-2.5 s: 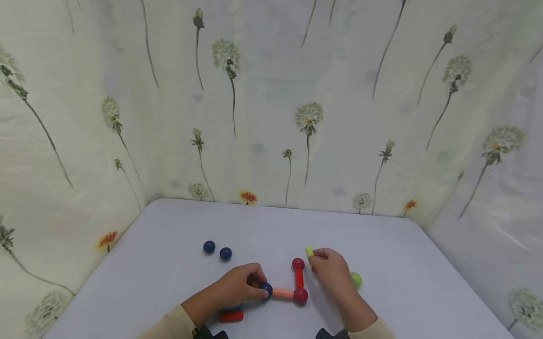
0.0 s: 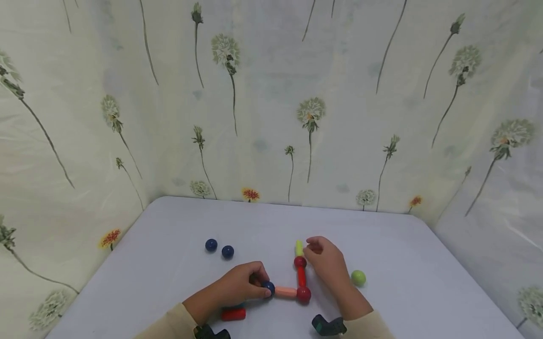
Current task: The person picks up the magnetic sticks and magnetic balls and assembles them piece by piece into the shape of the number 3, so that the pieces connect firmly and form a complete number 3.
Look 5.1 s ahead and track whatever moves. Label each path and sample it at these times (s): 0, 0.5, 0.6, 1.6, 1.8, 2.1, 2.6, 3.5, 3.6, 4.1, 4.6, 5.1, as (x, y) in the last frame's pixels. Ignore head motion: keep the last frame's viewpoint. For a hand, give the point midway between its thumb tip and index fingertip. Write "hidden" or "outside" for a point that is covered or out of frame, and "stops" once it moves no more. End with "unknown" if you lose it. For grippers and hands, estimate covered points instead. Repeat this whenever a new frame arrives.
lime green magnetic ball: (358, 278) hidden hidden (351, 277) (347, 275) (342, 274) (331, 270) (306, 235) (304, 233) (300, 234) (298, 236) (299, 239)
right hand: (316, 243) (342, 254) (344, 257) (356, 274) (350, 272) (347, 271) (336, 267) (316, 232) (313, 230) (309, 231) stops

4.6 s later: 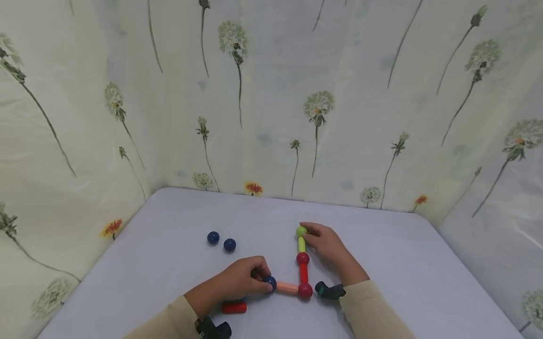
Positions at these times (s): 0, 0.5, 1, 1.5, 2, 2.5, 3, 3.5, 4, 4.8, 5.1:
light blue magnetic stick: (235, 301) (235, 301) (235, 301) (235, 301) (235, 300) (235, 298) (242, 287) (255, 261) (272, 241) (286, 235) (288, 237)
left hand: (281, 279) (282, 276) (257, 268) (241, 290) (241, 294) (242, 294) (250, 282) (264, 259) (280, 239) (293, 233) (295, 232)

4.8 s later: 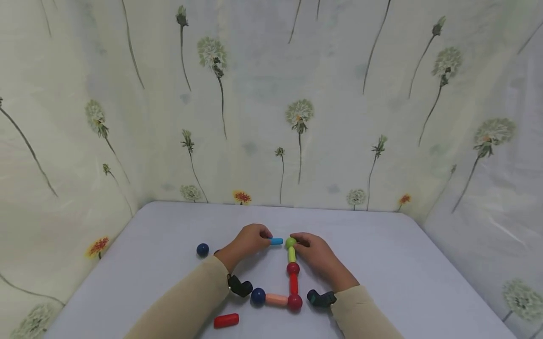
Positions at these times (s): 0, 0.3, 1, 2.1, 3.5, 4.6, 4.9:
dark blue magnetic ball: (202, 250) (202, 250) (202, 250) (202, 250) (202, 249) (218, 239) (225, 240)
left hand: (282, 239) (283, 238) (269, 228) (220, 243) (220, 246) (234, 237) (242, 236)

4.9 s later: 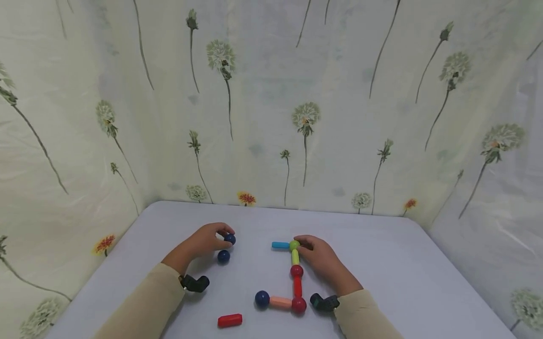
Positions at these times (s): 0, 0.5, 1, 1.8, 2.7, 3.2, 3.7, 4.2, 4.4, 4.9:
dark blue magnetic ball: (230, 240) (246, 239) (258, 242) (267, 246) stops
left hand: (246, 237) (261, 237) (273, 241) (281, 244) (280, 243) (280, 242) (280, 243) (270, 268) (266, 282) (252, 305)
right hand: (304, 241) (304, 242) (305, 241) (305, 241) (307, 262) (307, 267) stops

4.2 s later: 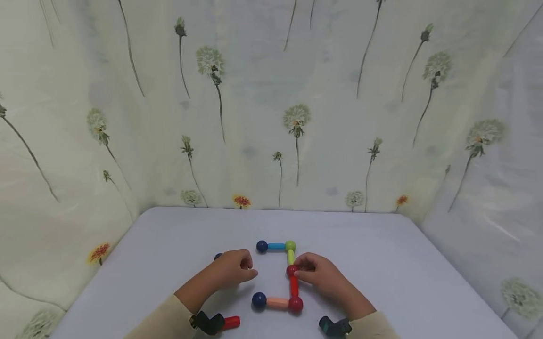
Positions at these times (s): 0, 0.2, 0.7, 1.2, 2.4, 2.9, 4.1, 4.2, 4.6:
red magnetic stick: (230, 323) (230, 323) (230, 323) (232, 317) (232, 305) (235, 295) (255, 273) (257, 273) (265, 271)
left hand: (266, 268) (262, 282) (249, 306) (248, 311) (246, 303) (253, 293) (270, 274) (271, 273) (279, 271)

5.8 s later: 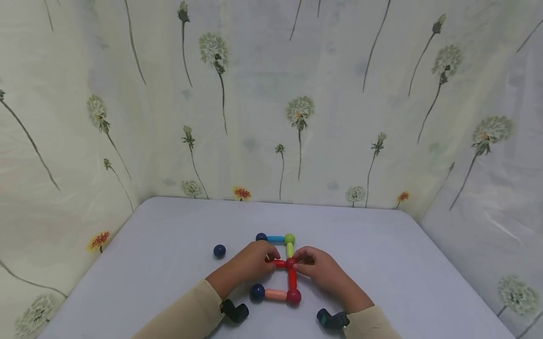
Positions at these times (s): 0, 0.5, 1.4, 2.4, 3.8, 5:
dark blue magnetic ball: (220, 250) (220, 250) (220, 250) (220, 250) (228, 255) (259, 265)
left hand: (289, 261) (287, 259) (262, 241) (237, 245) (243, 253) (271, 262)

